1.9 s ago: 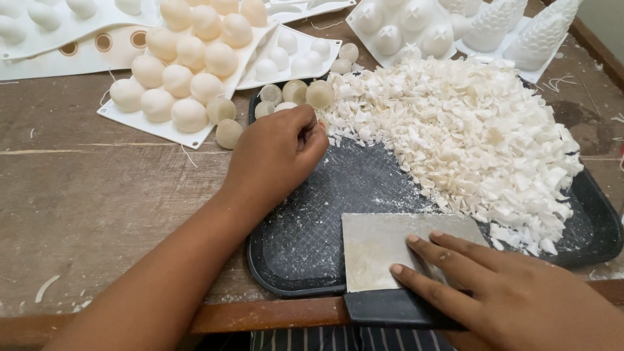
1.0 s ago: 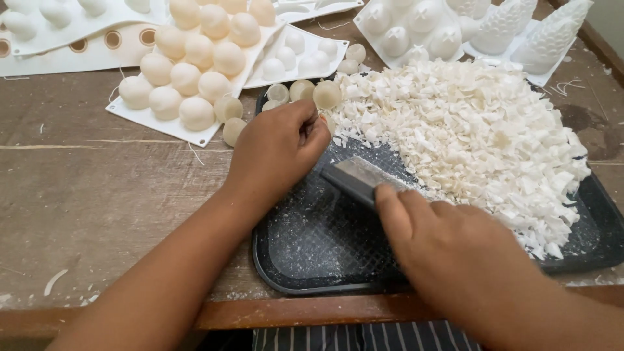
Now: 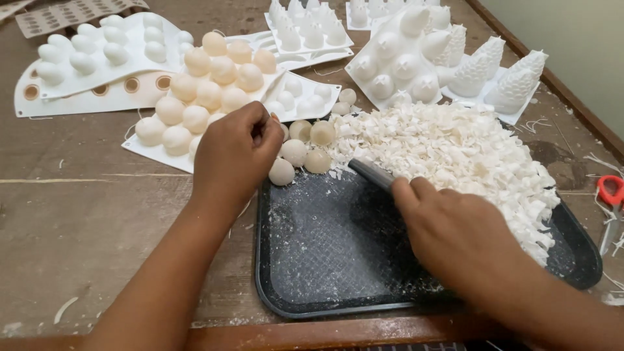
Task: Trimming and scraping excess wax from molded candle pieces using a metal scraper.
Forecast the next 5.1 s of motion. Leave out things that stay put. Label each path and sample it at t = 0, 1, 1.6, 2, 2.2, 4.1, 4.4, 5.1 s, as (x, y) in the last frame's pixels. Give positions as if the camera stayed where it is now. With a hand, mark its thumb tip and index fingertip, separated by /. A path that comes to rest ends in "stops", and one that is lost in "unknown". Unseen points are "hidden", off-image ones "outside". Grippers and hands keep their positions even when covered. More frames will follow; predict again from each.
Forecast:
metal bench scraper with black handle: (378, 176) (458, 114) (441, 123) (442, 121) (439, 120) (427, 124) (423, 123) (420, 126)
hollow dome-shaped wax candle piece: (317, 161) (317, 161) (321, 155) (322, 158) (335, 185) (366, 236) stops
left hand: (278, 120)/(266, 135) (322, 167)/(311, 142) (307, 168)/(321, 149) (321, 167)/(322, 145) (336, 192)/(332, 168) unknown
right hand: (416, 212)/(402, 191) (500, 110)/(495, 102) (478, 123)/(473, 109) (478, 120)/(474, 107) (474, 121)/(473, 107) (462, 122)/(462, 105) (456, 122)/(460, 104) (453, 125)/(456, 107)

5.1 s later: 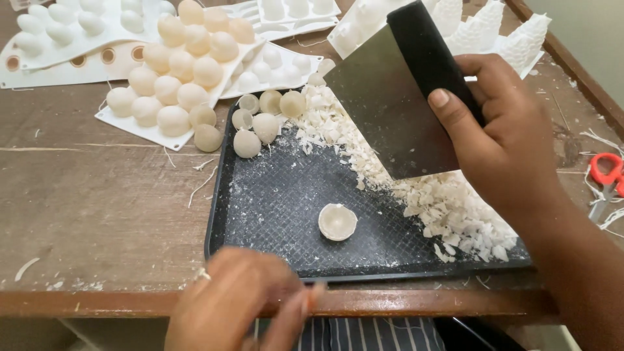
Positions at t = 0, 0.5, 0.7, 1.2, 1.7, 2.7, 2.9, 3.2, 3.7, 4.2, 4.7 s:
metal bench scraper with black handle: (402, 96) (399, 98) (398, 102) (398, 101) (395, 161) (353, 159) (342, 157) (325, 158) (330, 160) (353, 153) (331, 147)
hollow dome-shaped wax candle piece: (337, 222) (345, 232) (341, 207) (359, 223) (349, 220) (349, 225) (349, 225) (352, 227) (352, 230) (355, 227) (356, 226)
right hand: (438, 93)/(445, 71) (437, 96)/(441, 76) (433, 99)/(438, 76) (436, 98)/(443, 72) (407, 145)/(397, 94) (385, 178)/(357, 112) (376, 181)/(343, 112) (370, 188)/(318, 112) (347, 153)/(312, 95) (374, 154)/(338, 90) (361, 154)/(321, 90)

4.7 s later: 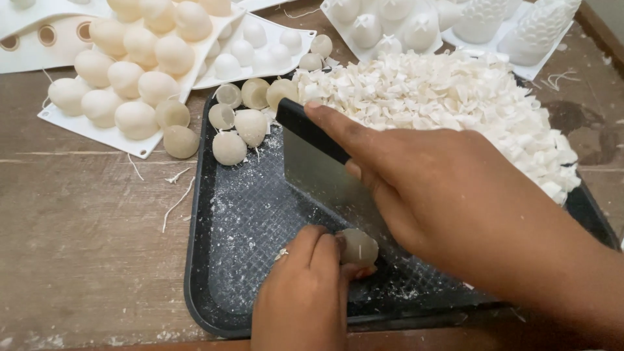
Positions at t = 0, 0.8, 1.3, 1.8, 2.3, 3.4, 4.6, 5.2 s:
metal bench scraper with black handle: (330, 171) (343, 176) (348, 169) (326, 171) (359, 172) (315, 168) (350, 179) (362, 176)
left hand: (352, 271)/(334, 246) (356, 274)/(335, 254) (356, 273)/(337, 253) (358, 272)/(335, 257) (361, 277)/(334, 261) (360, 276)/(338, 255) (365, 276)/(335, 264) (365, 275)/(337, 256)
right hand: (368, 179)/(315, 96) (391, 188)/(339, 96) (381, 176)/(337, 90) (361, 174)/(320, 105) (387, 175)/(352, 91) (398, 236)/(322, 138) (376, 181)/(338, 103) (389, 160)/(358, 93)

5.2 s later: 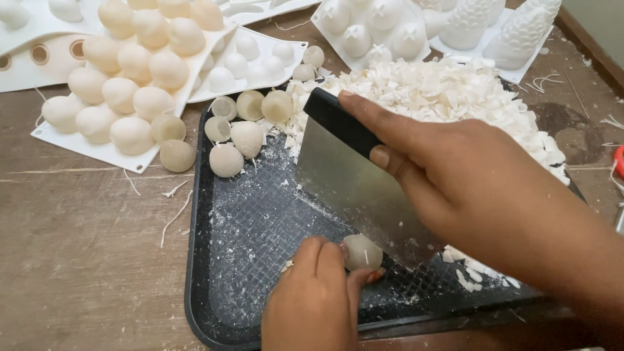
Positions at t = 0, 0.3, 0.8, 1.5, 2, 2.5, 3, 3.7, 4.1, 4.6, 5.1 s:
metal bench scraper with black handle: (363, 180) (328, 177) (354, 187) (351, 177) (353, 181) (366, 180) (368, 185) (413, 207) (441, 211) (438, 204) (397, 210)
hollow dome-shaped wax candle piece: (362, 253) (362, 257) (364, 260) (368, 253) (371, 255) (373, 256) (378, 257) (373, 259) (371, 253) stops
left hand: (369, 278)/(340, 260) (366, 281)/(342, 264) (376, 280)/(345, 272) (375, 278)/(348, 264) (377, 278)/(348, 268) (380, 280)/(350, 267) (385, 284)/(353, 269) (364, 285)/(341, 264) (373, 280)/(337, 256) (379, 275)/(334, 263) (358, 274)/(336, 257)
right hand: (388, 165)/(355, 99) (372, 190)/(322, 107) (368, 175)/(331, 102) (387, 177)/(351, 96) (380, 178)/(338, 94) (399, 179)/(368, 105) (381, 180)/(355, 105) (419, 212)/(406, 156) (475, 224)/(454, 134) (474, 232)/(456, 132) (437, 246)/(409, 149)

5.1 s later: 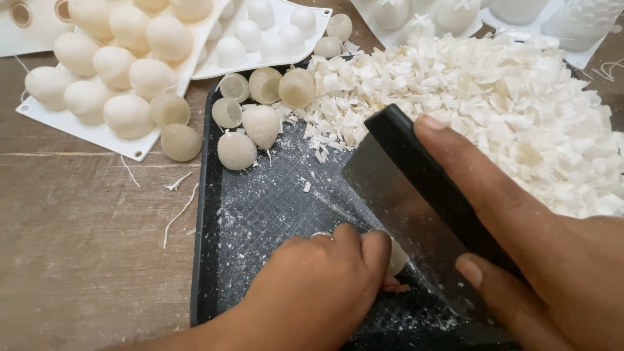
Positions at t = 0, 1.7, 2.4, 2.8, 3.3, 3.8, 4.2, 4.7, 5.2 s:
metal bench scraper with black handle: (429, 214) (413, 177) (459, 177) (456, 175) (417, 167) (420, 167) (450, 168) (465, 150) (421, 178)
left hand: (375, 281)/(352, 262) (391, 273)/(357, 256) (404, 284)/(362, 263) stops
right hand: (474, 259)/(454, 143) (523, 191)/(506, 83) (487, 197)/(471, 81) (482, 184)/(449, 61) (419, 176)/(407, 74) (553, 175)/(537, 69) (481, 183)/(470, 70) (494, 162)/(502, 35) (450, 200)/(434, 88)

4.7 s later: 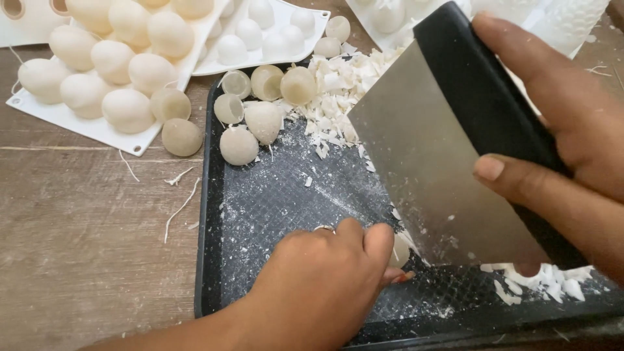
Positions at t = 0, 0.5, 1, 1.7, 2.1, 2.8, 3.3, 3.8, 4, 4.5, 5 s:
metal bench scraper with black handle: (458, 146) (416, 174) (442, 168) (436, 169) (417, 167) (445, 160) (467, 154) (429, 169) (420, 172) (407, 174) (433, 176)
left hand: (400, 275)/(358, 260) (396, 277)/(357, 260) (402, 280)/(358, 258) (400, 281)/(357, 260) (387, 269)/(358, 252) (399, 277)/(357, 260) (403, 277)/(360, 260) (400, 275)/(360, 257) (401, 273)/(362, 257) (397, 275)/(359, 258) (404, 281)/(359, 264)
right hand: (485, 158)/(493, 40) (444, 195)/(429, 89) (473, 184)/(461, 70) (469, 190)/(462, 70) (448, 194)/(437, 73) unknown

